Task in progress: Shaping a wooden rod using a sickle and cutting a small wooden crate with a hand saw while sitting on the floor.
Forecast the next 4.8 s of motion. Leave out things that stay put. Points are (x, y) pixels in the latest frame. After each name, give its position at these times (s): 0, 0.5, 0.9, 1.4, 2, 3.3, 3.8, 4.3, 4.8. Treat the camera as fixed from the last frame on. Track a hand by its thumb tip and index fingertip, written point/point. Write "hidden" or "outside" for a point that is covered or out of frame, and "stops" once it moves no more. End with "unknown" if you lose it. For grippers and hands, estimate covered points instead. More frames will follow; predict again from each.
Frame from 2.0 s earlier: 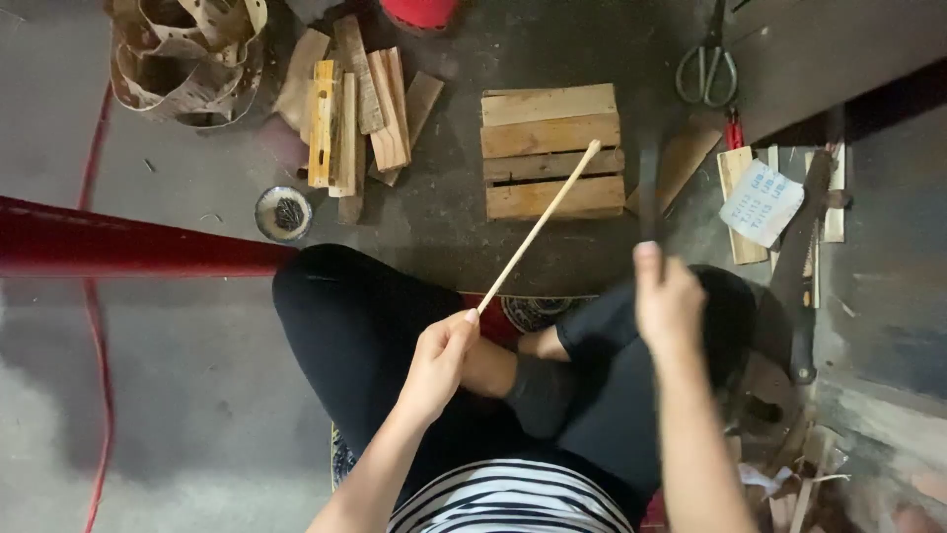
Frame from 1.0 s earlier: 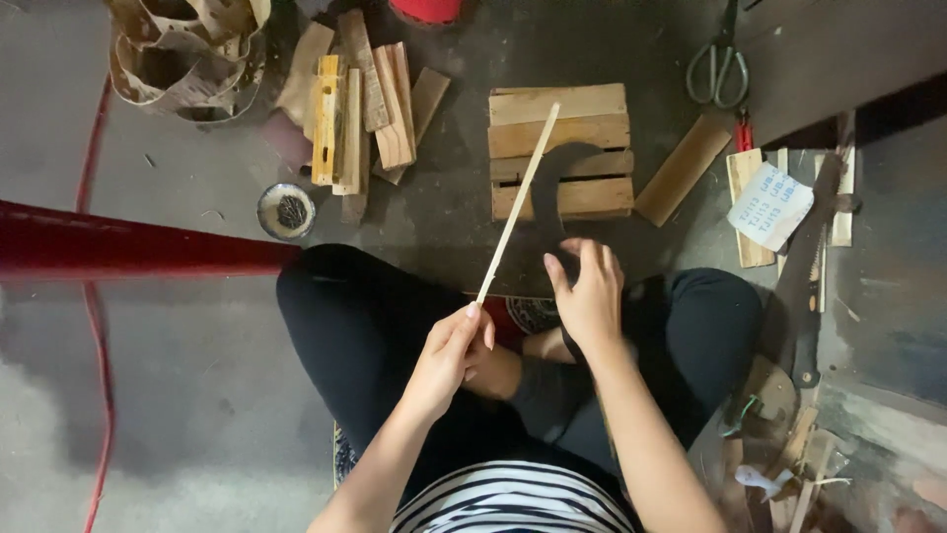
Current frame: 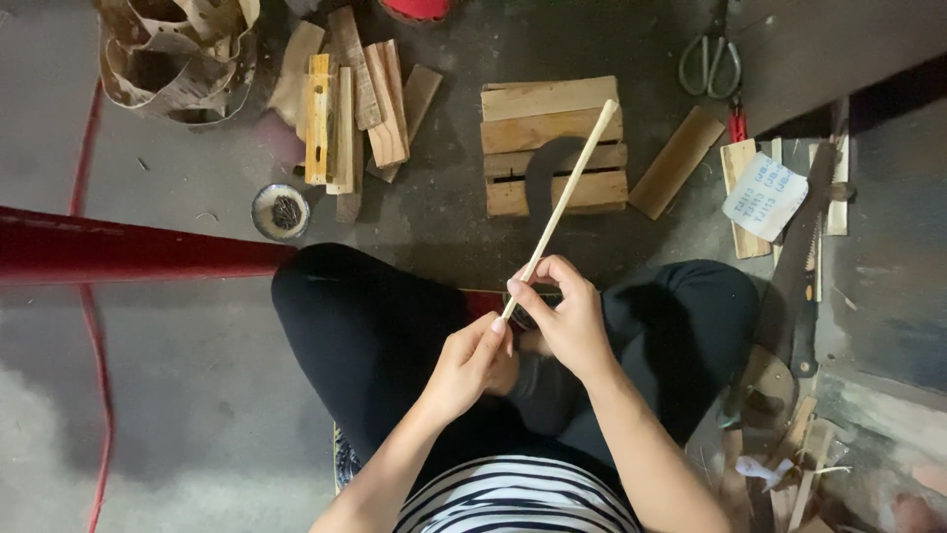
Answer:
thin wooden rod: (556, 215) (562, 216) (502, 220) (448, 206) (574, 211) (519, 215) (547, 255) (554, 266) (559, 267)
sickle with wooden handle: (553, 246) (553, 246) (554, 251) (568, 248) (536, 358) (554, 250) stops
left hand: (501, 323)/(515, 356) (501, 318)/(502, 362) (459, 305)/(469, 343) (415, 290)/(433, 328) (480, 305)/(492, 329) (437, 310)/(453, 349) (461, 332)/(472, 365) (469, 334)/(476, 371) (470, 333)/(476, 369)
right hand: (505, 286)/(519, 294) (507, 286)/(520, 294) (535, 282)/(575, 244) (562, 269)/(575, 259) (538, 378)/(559, 351) (537, 280)/(580, 240) (577, 218)/(572, 231) (754, 243)/(764, 208) (803, 200)/(833, 179)

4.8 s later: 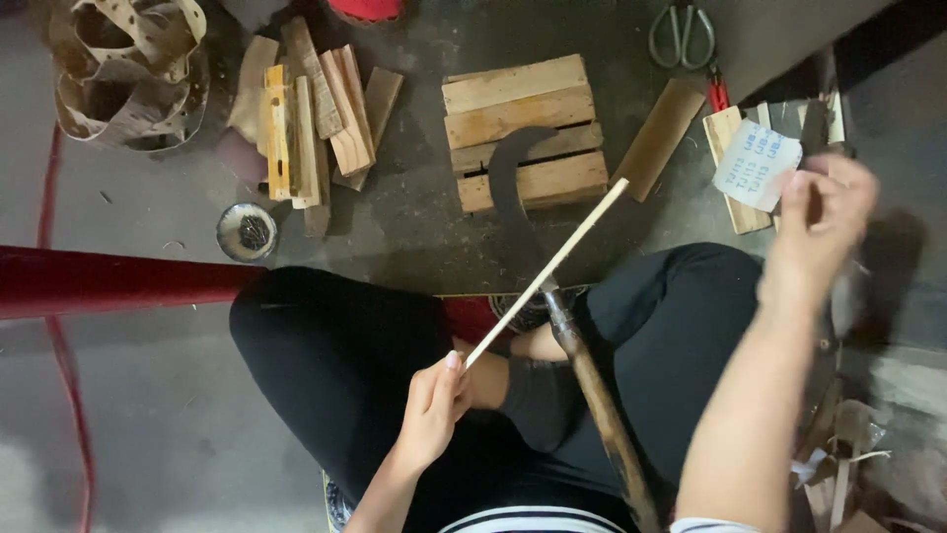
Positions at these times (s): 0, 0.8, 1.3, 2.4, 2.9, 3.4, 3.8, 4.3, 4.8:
thin wooden rod: (542, 278) (548, 288) (492, 243) (489, 243) (519, 251) (527, 259) (529, 252) (535, 254) (514, 260)
sickle with wooden handle: (533, 255) (533, 255) (533, 255) (580, 287) (546, 321) (549, 324) (537, 336) (537, 343) (533, 329)
left hand: (453, 356)/(463, 394) (452, 345)/(421, 305) (450, 342)/(454, 341) (457, 336)/(481, 331) (466, 348)/(474, 351) (465, 353)/(470, 359) (465, 352)/(470, 347) (468, 354)/(474, 317) (457, 350)/(460, 357)
right hand: (795, 185)/(825, 160) (568, 302)/(548, 279) (573, 262)/(620, 210) (583, 323)/(596, 296) (553, 344)/(579, 311) (555, 344)/(584, 316) (540, 355)/(575, 325) (535, 362)/(573, 336) (904, 224)/(884, 249)

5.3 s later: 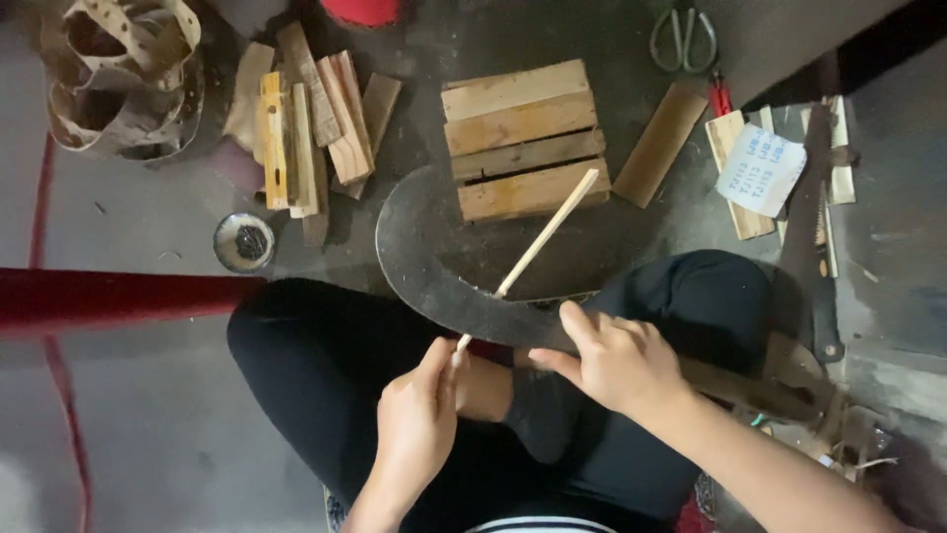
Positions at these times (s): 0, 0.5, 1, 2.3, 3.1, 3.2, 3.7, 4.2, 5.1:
thin wooden rod: (524, 262) (504, 268) (520, 268) (514, 254) (467, 250) (469, 255) (470, 254) (560, 283) (591, 296)
sickle with wooden handle: (536, 326) (551, 312) (567, 297) (542, 242) (539, 247) (539, 248) (600, 300) (598, 344) (624, 320)
left hand: (459, 363)/(464, 363) (446, 362)/(450, 369) (455, 367)/(461, 370) (462, 352)/(478, 369) (453, 348)/(478, 335) (455, 349)/(482, 339) (452, 347)/(480, 340) (504, 367)/(529, 368) (521, 378)/(541, 380)
right hand: (537, 349)/(576, 305) (763, 248)/(758, 246) (571, 313)/(609, 290) (533, 251)/(565, 260) (537, 260)/(570, 217) (532, 257)/(564, 213) (595, 331)/(589, 327) (592, 364)/(623, 333) (606, 334)/(667, 308)

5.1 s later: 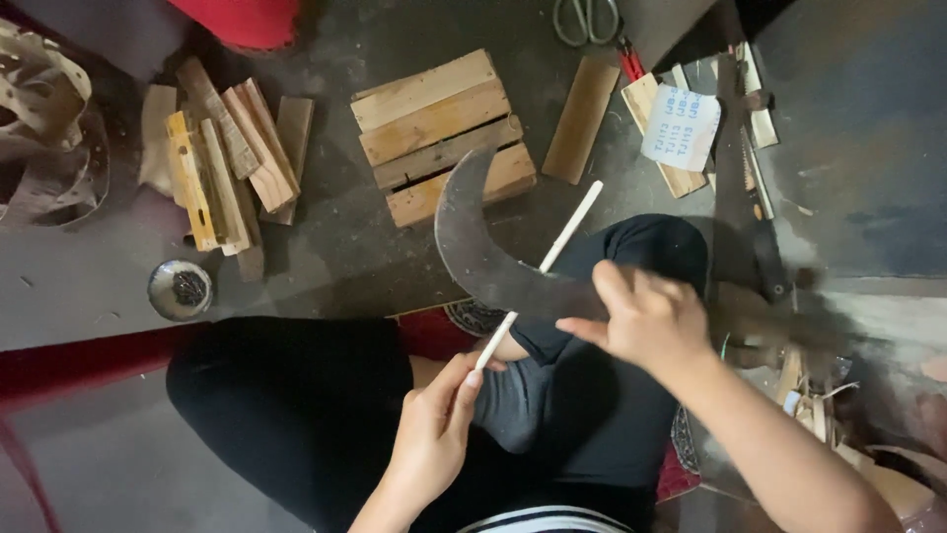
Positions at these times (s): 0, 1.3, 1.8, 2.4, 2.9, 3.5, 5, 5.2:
thin wooden rod: (536, 278) (458, 300) (462, 263) (466, 268) (495, 281) (461, 263) (479, 275) (511, 284)
sickle with wooden handle: (568, 298) (749, 170) (488, 231) (470, 255) stops
left hand: (478, 371)/(500, 370) (418, 387)/(445, 393) (424, 365)/(445, 361) (430, 366)/(443, 359) (450, 369)/(463, 367) (435, 360)/(444, 349) (450, 371)/(466, 362) (468, 377)/(482, 370)
right hand: (558, 313)/(614, 277) (777, 130)/(737, 190) (478, 230)/(513, 248) (515, 217)/(513, 220) (523, 232)/(516, 240) (527, 286)/(525, 293) (733, 221)/(761, 192) (552, 269)/(545, 257)

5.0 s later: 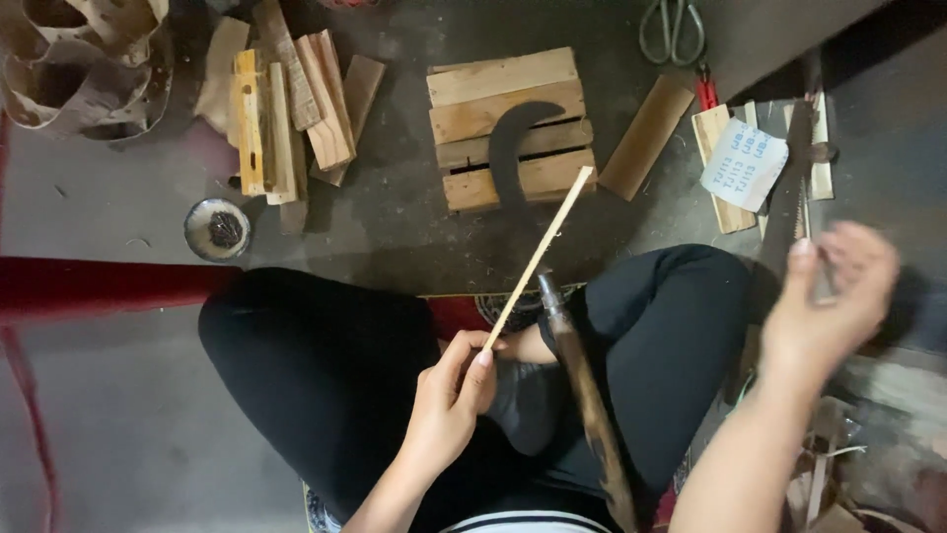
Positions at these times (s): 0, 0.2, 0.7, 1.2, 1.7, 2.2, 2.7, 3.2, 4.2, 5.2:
thin wooden rod: (534, 264) (566, 278) (535, 268) (548, 261) (570, 281) (566, 275) (558, 276) (543, 249) (508, 235) (430, 224)
sickle with wooden handle: (530, 243) (530, 243) (530, 243) (530, 243) (530, 243) (530, 243) (530, 243) (530, 243) (530, 243) (542, 222)
left hand: (491, 354)/(506, 348) (509, 363)/(522, 358) (490, 358)/(511, 353) (498, 354)/(516, 349) (507, 363)/(524, 363) (507, 360)/(523, 357) (504, 361)/(512, 353) (499, 349)/(509, 333) (474, 337)/(490, 327) (429, 321)/(454, 300)
right hand: (803, 253)/(842, 229) (615, 270)/(611, 257) (763, 236)/(742, 247) (543, 280)/(528, 286) (590, 274)/(584, 295) (612, 270)/(614, 257) (585, 262)/(589, 277) (523, 297)/(522, 302) (613, 262)/(584, 252) (520, 229)/(554, 217)

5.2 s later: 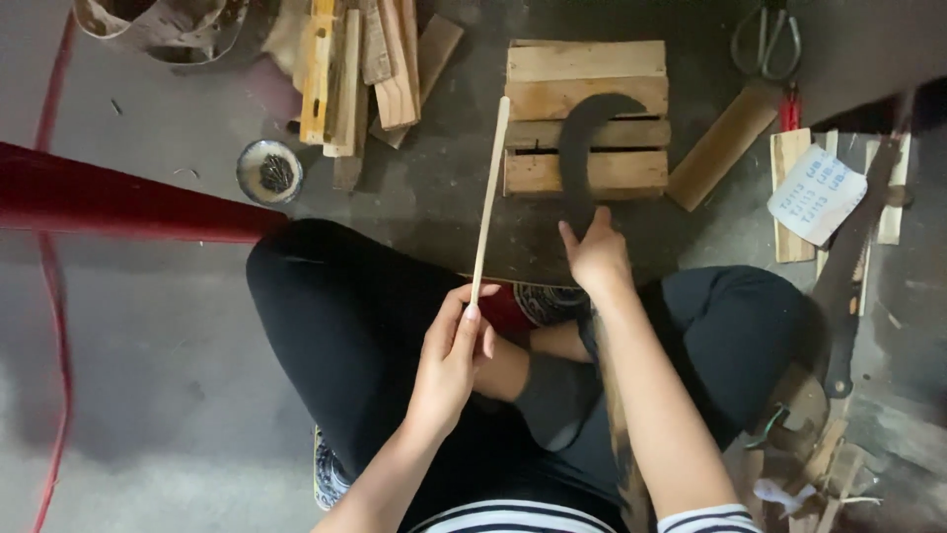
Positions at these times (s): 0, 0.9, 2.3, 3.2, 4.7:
thin wooden rod: (487, 207) (457, 188) (492, 191) (593, 216) (589, 237)
sickle with wooden handle: (584, 222) (544, 356) (557, 351) (575, 362) (565, 373)
left hand: (472, 305)/(497, 288) (502, 288)/(496, 281) (516, 296)/(511, 278) (529, 348)/(547, 353) (523, 359)/(542, 374)
right hand: (563, 226)/(597, 219) (515, 372)/(553, 303) (543, 376)/(562, 361) (559, 379)/(598, 358) (551, 389)/(595, 364)

